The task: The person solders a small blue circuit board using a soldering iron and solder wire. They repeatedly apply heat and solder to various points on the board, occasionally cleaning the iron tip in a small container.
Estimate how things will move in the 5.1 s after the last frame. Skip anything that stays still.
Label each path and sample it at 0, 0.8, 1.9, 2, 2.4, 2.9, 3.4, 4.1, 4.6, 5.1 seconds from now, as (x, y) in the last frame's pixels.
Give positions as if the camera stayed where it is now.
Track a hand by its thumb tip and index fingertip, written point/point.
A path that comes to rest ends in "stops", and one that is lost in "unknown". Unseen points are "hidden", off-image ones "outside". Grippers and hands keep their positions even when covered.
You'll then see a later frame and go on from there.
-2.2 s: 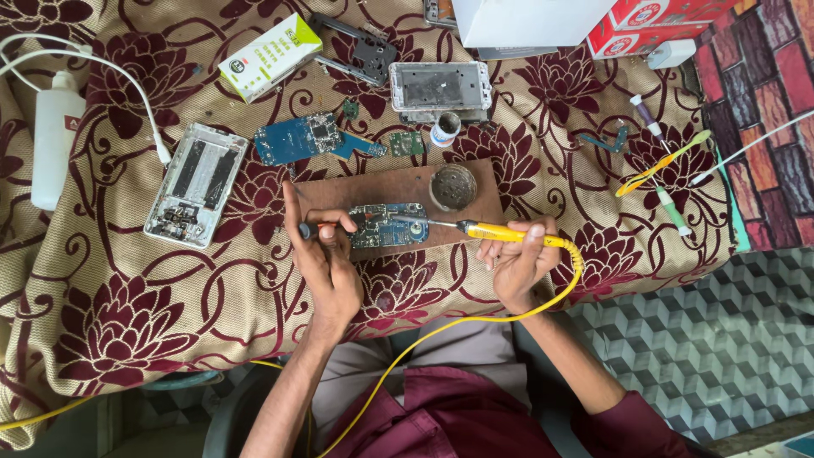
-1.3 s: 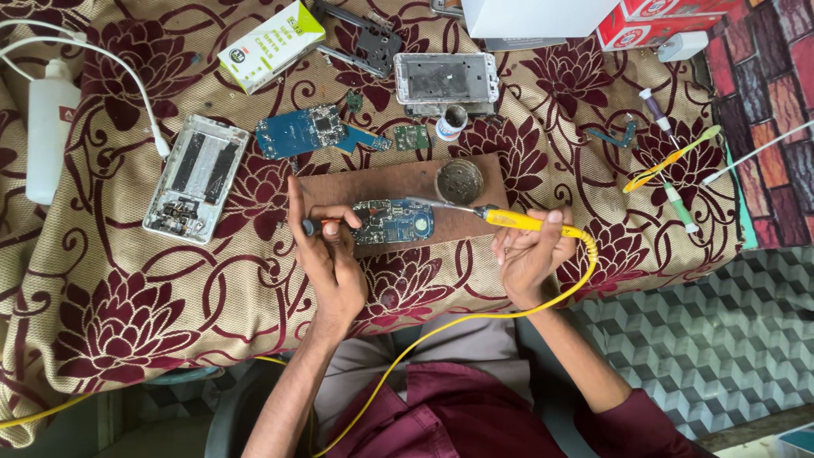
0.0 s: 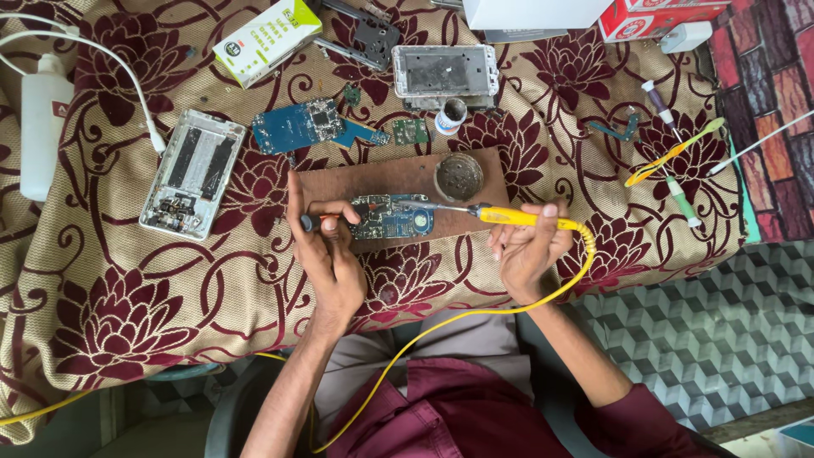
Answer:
yellow soldering iron: (499, 215) (498, 212) (526, 212) (544, 195) (527, 203) (533, 203) (537, 198) (505, 213) (501, 220) (491, 222)
small dark-handled screwdriver: (315, 223) (310, 220) (330, 257) (322, 246) stops
left hand: (326, 219)/(288, 177) (314, 216)/(322, 203) (337, 248)/(337, 241) (336, 247)/(334, 241) (333, 248)/(332, 245) (336, 248)/(334, 244) (336, 246)/(338, 234) stops
right hand: (553, 211)/(526, 211) (553, 209)/(521, 206) (586, 217)/(552, 212) (611, 209)/(578, 208) (573, 203)/(553, 212) (579, 205)/(560, 210) (578, 202)/(564, 208) (568, 207)/(525, 207) (560, 220)/(525, 217) (552, 219)/(516, 217)

